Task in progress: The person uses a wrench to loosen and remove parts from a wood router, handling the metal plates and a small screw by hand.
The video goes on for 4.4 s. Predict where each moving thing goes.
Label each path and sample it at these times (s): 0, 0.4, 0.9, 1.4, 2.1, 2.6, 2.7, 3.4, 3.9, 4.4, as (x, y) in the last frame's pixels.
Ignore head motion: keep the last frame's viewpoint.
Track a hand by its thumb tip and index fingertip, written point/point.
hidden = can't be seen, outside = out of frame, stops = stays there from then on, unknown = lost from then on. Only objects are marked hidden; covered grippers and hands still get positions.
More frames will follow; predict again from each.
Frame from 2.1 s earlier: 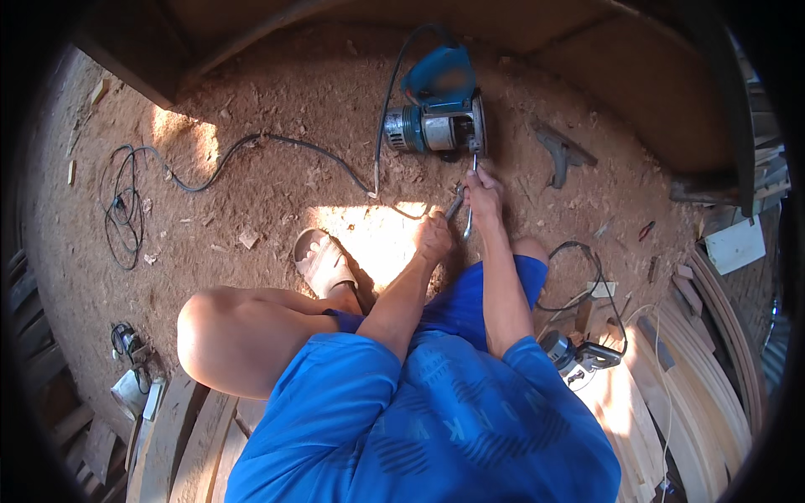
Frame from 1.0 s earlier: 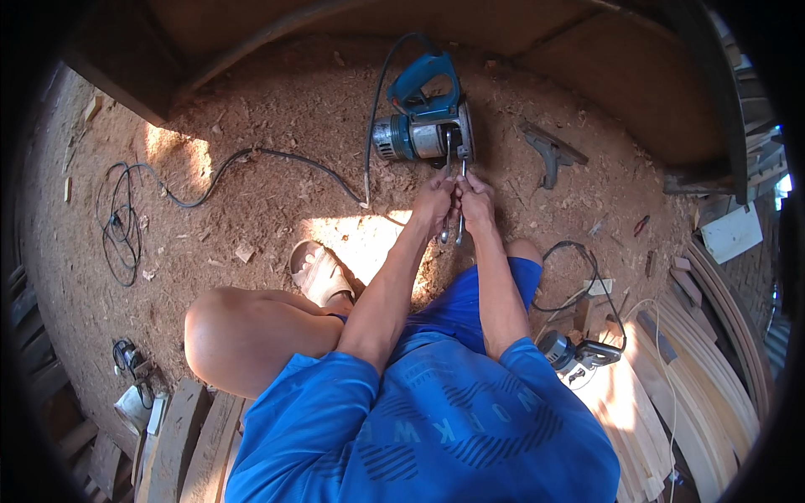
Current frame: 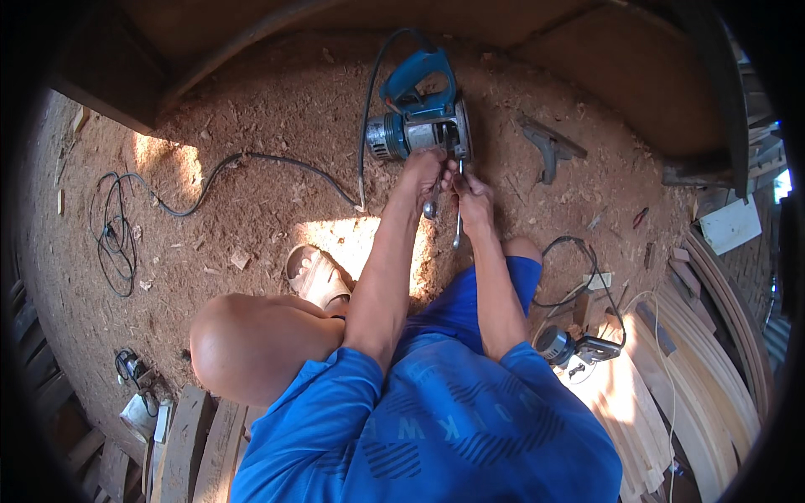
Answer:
steel combination wrench: (435, 186) (415, 164) (415, 168) (434, 177) (437, 188) (439, 186) (441, 187) (445, 185) (457, 178) (440, 248)
left hand: (443, 154)/(450, 156) (433, 137)/(439, 136) (440, 146)/(447, 149) (444, 173)/(450, 167) (447, 169)/(453, 165) (449, 159)/(453, 160) (449, 157)/(452, 157) (449, 160)/(453, 147) (452, 189)/(450, 166) (453, 163)/(449, 143)
right hand: (454, 174)/(448, 169) (453, 177)/(448, 176) (451, 178)/(448, 175) (455, 178)/(452, 170) (453, 175)/(448, 174) (453, 178)/(451, 173) (453, 176)/(450, 173) (458, 176)/(451, 167) (458, 213)/(459, 214) (459, 205)/(451, 206)

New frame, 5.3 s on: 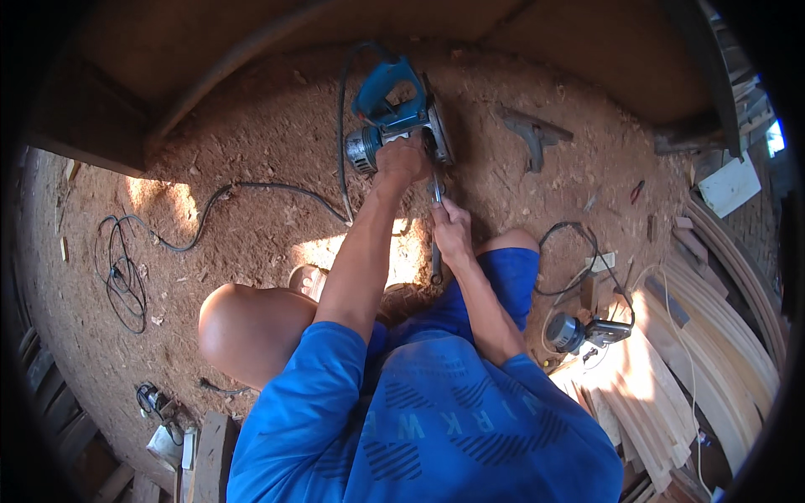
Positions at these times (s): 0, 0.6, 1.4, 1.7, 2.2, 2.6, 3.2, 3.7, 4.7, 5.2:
steel combination wrench: (436, 191) (435, 208) (400, 222) stops
steel combination wrench: (436, 257) (438, 232) (441, 200) (440, 206) (438, 215) (434, 221) (441, 212) (429, 195) (440, 193) (437, 202)
left hand: (423, 151)/(416, 142) (422, 157)/(417, 136) (420, 163)/(419, 144) (420, 165)/(420, 142) (421, 159)/(420, 134) (417, 162)/(420, 133) (418, 162)/(421, 137) (411, 167)/(413, 164) (436, 182)/(432, 180) (437, 169)/(447, 162)
right hand: (435, 204)/(430, 205) (429, 227)/(427, 229) (445, 219)/(448, 207) (436, 200)/(442, 183) (432, 189)/(433, 177) (430, 192)/(427, 192) (435, 190)/(436, 184) (433, 189)/(429, 183) (448, 178)/(440, 174) (424, 225)/(417, 226)

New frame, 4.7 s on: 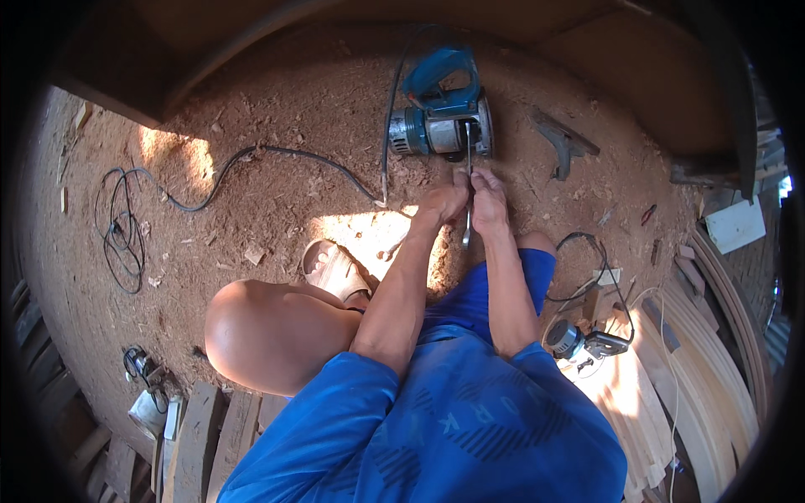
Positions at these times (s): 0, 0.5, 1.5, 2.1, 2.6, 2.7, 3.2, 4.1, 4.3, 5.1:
steel combination wrench: (396, 245) (396, 245) (473, 237) (461, 208) (461, 191) (454, 192) (464, 210) (434, 173) (437, 159) (437, 190)
left hand: (465, 174)/(458, 172) (470, 162)/(478, 156) (464, 181)/(466, 165) (469, 180)/(472, 164) (467, 182)/(473, 169) (464, 182)/(468, 171) (467, 184)/(469, 167) (466, 170)/(472, 179) (467, 174)/(472, 185) (463, 153)/(469, 174)
right hand: (475, 172)/(467, 166) (442, 215)/(436, 216) (479, 229)/(477, 221) (482, 200)/(475, 193) (475, 178)/(470, 175) (475, 177)/(470, 174) (479, 205)/(482, 187) (470, 155)/(469, 149) (469, 142)/(469, 136) (471, 168)/(460, 153)

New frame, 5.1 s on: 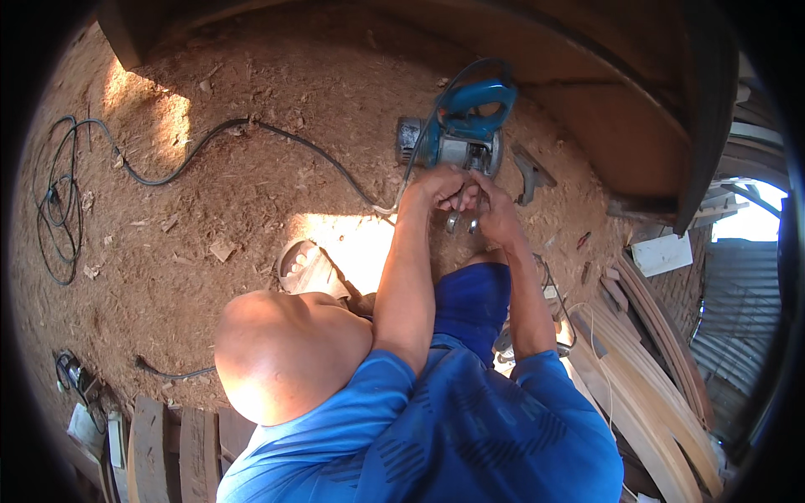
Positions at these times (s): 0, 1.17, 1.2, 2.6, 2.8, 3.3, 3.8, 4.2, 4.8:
steel combination wrench: (477, 209) (456, 209) (456, 210) (491, 178) (490, 191) (452, 218) (457, 205) (463, 210) (454, 211)
steel combination wrench: (457, 204) (442, 201) (442, 201) (450, 210) (448, 210) (443, 214) (441, 211) (446, 207) (456, 198)
left hand: (469, 175)/(471, 195) (455, 182)/(455, 197) (453, 182)/(453, 197) (453, 200)/(454, 210) (457, 195)/(455, 207) (459, 185)/(455, 200) (458, 191)/(456, 203) (457, 205)/(448, 209) (470, 170)/(469, 184)
right hand: (478, 191)/(469, 175) (456, 197)/(449, 200) (455, 199)/(447, 202) (500, 184)/(494, 159) (480, 193)/(480, 178) (455, 223)/(455, 210) (455, 206)/(456, 198) (463, 213)/(463, 210) (459, 198)/(447, 198)

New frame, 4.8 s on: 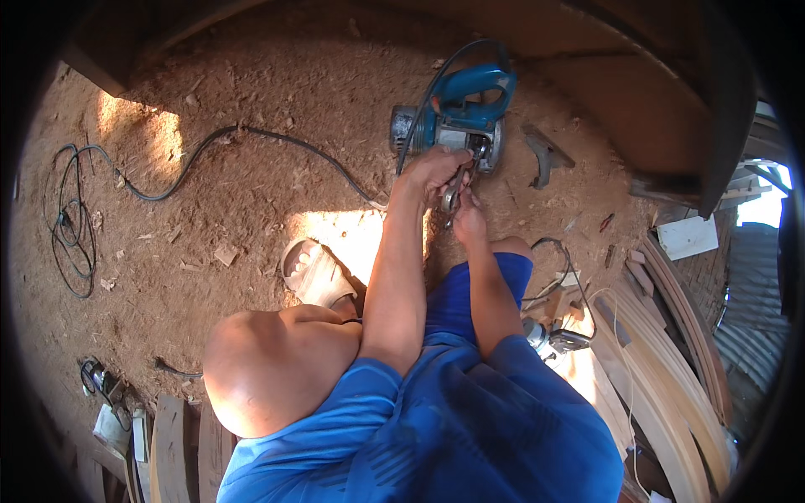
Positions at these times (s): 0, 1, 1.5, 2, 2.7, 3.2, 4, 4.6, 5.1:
steel combination wrench: (460, 199) (509, 214) (479, 179) (476, 204) (456, 213) (456, 203) (496, 209) (487, 227) (453, 233)
steel combination wrench: (455, 189) (459, 191) (457, 182) (454, 202) (444, 213) (447, 197) (457, 181) (460, 186) (443, 196)
left hand: (468, 157)/(469, 172) (456, 195)/(458, 191) (457, 194)/(457, 187) (457, 184)/(460, 194) (460, 174)/(459, 191) (472, 170)/(467, 179) (459, 194)/(448, 186) (474, 162)/(469, 163) (464, 167)/(462, 162)
right hand: (465, 185)/(452, 186) (493, 205)/(495, 210) (466, 166)/(473, 167) (461, 189)/(467, 188) (453, 194)/(449, 187) (438, 215)/(435, 216) (503, 217)/(494, 188) (477, 235)/(476, 237) (458, 249)/(453, 235)

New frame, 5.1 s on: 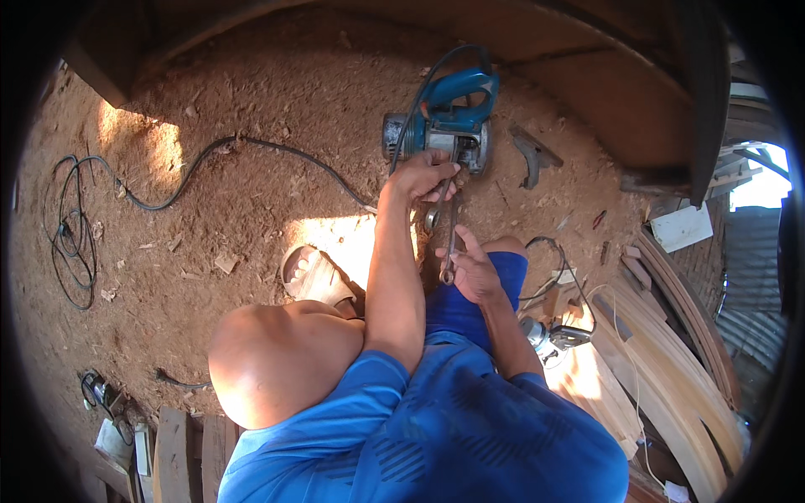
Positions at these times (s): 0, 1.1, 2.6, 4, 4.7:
steel combination wrench: (452, 233) (459, 197) (497, 215) (477, 201) (468, 178)
steel combination wrench: (440, 196) (444, 171) (450, 187) (459, 188) (449, 203)
left hand: (459, 167)/(457, 162) (460, 146)/(463, 146) (447, 201)/(450, 195) (458, 201)/(460, 196) (454, 199)/(453, 202)
right hand: (457, 248)/(451, 235) (456, 210)/(441, 213) (499, 222)/(498, 215) (468, 191)/(470, 186) (457, 175)/(462, 175)

